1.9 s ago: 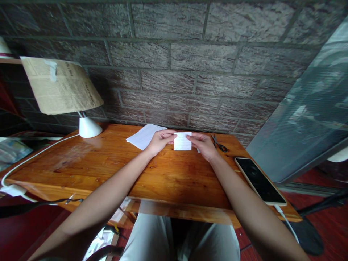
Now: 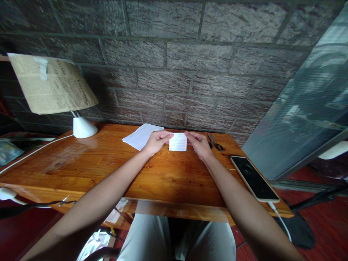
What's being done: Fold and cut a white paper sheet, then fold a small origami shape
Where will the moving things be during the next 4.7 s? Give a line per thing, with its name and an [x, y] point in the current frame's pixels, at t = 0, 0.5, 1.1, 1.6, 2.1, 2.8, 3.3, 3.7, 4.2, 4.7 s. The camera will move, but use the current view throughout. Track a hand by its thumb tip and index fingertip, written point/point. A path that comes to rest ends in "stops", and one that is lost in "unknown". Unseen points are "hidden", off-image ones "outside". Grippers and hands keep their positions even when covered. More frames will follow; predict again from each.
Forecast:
small folded white paper: [178, 142] [178, 139] [177, 136] [174, 146] [173, 151] [174, 150] [172, 150] [175, 154] [177, 149] [184, 152]
left hand: [175, 135]/[176, 134] [174, 136]/[175, 135] [173, 134]/[174, 131] [172, 137]/[178, 133] [172, 143]/[177, 138] [176, 144]/[176, 143] [172, 138]/[175, 139] [175, 143]/[176, 145] [175, 141]/[175, 140] [180, 145]/[180, 144]
right hand: [185, 131]/[182, 136] [181, 137]/[179, 139] [181, 140]/[181, 144] [181, 145]/[179, 151] [178, 145]/[176, 151] [180, 144]/[178, 143] [182, 144]/[180, 145] [182, 144]/[180, 148] [183, 133]/[181, 132] [184, 133]/[182, 140]

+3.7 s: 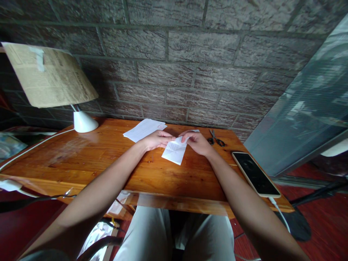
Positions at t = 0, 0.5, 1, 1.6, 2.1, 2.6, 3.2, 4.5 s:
small folded white paper: [176, 149] [178, 144] [185, 147] [184, 147] [180, 144] [178, 148] [178, 147] [179, 145]
left hand: [176, 138]/[178, 140] [176, 136]/[177, 135] [181, 139]/[181, 139] [181, 139]/[181, 141] [179, 134]/[178, 135] [176, 132]/[175, 130] [174, 129]/[173, 128] [174, 129]/[173, 129]
right hand: [183, 139]/[182, 143] [185, 128]/[182, 127] [185, 127]/[184, 135] [181, 132]/[179, 133] [179, 137]/[177, 137] [176, 141]/[175, 140] [176, 139]/[175, 139] [177, 136]/[176, 137]

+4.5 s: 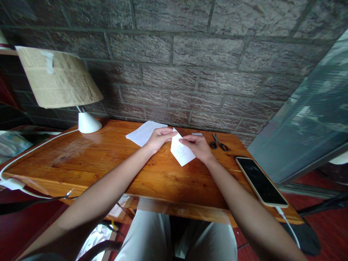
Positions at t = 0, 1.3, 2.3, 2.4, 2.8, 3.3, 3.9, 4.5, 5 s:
small folded white paper: [182, 149] [182, 147] [186, 140] [187, 140] [186, 142] [182, 145] [177, 134] [177, 132] [179, 133]
left hand: [177, 132]/[176, 132] [179, 134]/[179, 135] [180, 137]/[182, 134] [180, 138]/[183, 134] [178, 136]/[180, 134] [180, 138]/[181, 138] [174, 132]/[174, 130] [176, 135]/[176, 132] [177, 137]/[178, 133]
right hand: [180, 140]/[178, 141] [181, 137]/[180, 138] [188, 131]/[187, 131] [188, 130]/[188, 131] [187, 133]/[187, 133] [184, 136]/[184, 135] [180, 150]/[178, 141] [180, 143]/[178, 142] [182, 140]/[182, 135]

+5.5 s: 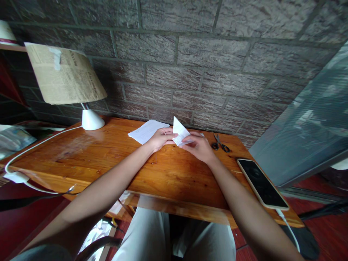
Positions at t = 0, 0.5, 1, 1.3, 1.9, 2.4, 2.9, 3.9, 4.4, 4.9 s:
small folded white paper: [181, 133] [183, 134] [183, 134] [183, 137] [181, 139] [181, 139] [180, 137] [183, 144] [184, 147] [184, 147]
left hand: [179, 135]/[179, 132] [181, 138]/[181, 133] [183, 138]/[183, 133] [184, 139]/[183, 137] [182, 134]/[181, 133] [179, 129]/[180, 132] [180, 129]/[180, 132] [185, 137]/[184, 135] [186, 140]/[184, 137] [185, 140]/[183, 137]
right hand: [182, 144]/[183, 142] [185, 137]/[186, 138] [185, 136]/[186, 134] [185, 136]/[185, 137] [179, 140]/[180, 144] [180, 140]/[181, 143] [179, 140]/[181, 140] [187, 136]/[184, 140] stops

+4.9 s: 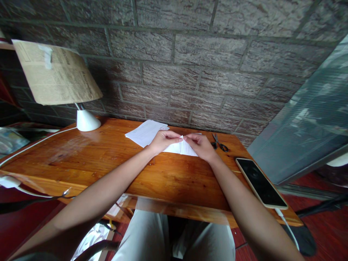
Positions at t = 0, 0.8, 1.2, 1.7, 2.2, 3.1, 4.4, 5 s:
small folded white paper: [182, 147] [183, 147] [184, 146] [184, 148] [183, 149] [186, 150] [188, 146] [190, 147]
left hand: [183, 140]/[181, 137] [184, 144]/[183, 144] [185, 147]/[182, 148] [184, 148]/[181, 149] [185, 148]/[182, 148] [186, 149]/[184, 149] [185, 142]/[183, 146] [183, 145]/[177, 151]
right hand: [183, 137]/[181, 141] [184, 137]/[182, 141] [184, 136]/[182, 138] [183, 140]/[181, 139] [182, 140]/[181, 139] [185, 134]/[183, 136] [185, 139]/[186, 138] [188, 140]/[188, 138]

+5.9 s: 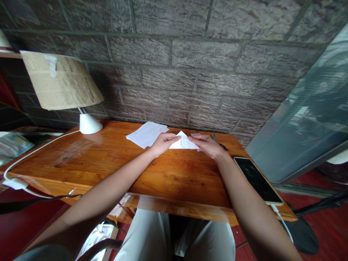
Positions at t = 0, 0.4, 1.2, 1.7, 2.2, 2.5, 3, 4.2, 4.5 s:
small folded white paper: [183, 141] [180, 144] [177, 144] [181, 143] [181, 142] [182, 144] [188, 144] [176, 141] [176, 143]
left hand: [183, 138]/[182, 142] [180, 135]/[179, 141] [179, 134]/[175, 140] [180, 142]/[181, 135] [179, 138]/[178, 133] [180, 140]/[179, 137] [183, 143]/[182, 138] [177, 134]/[177, 131] [179, 137]/[178, 133]
right hand: [188, 138]/[186, 142] [184, 142]/[184, 143] [181, 143]/[179, 142] [185, 136]/[186, 132] [185, 141]/[188, 125] [185, 139]/[187, 128] [189, 134]/[190, 131] [181, 145]/[178, 137] [181, 141]/[180, 138]

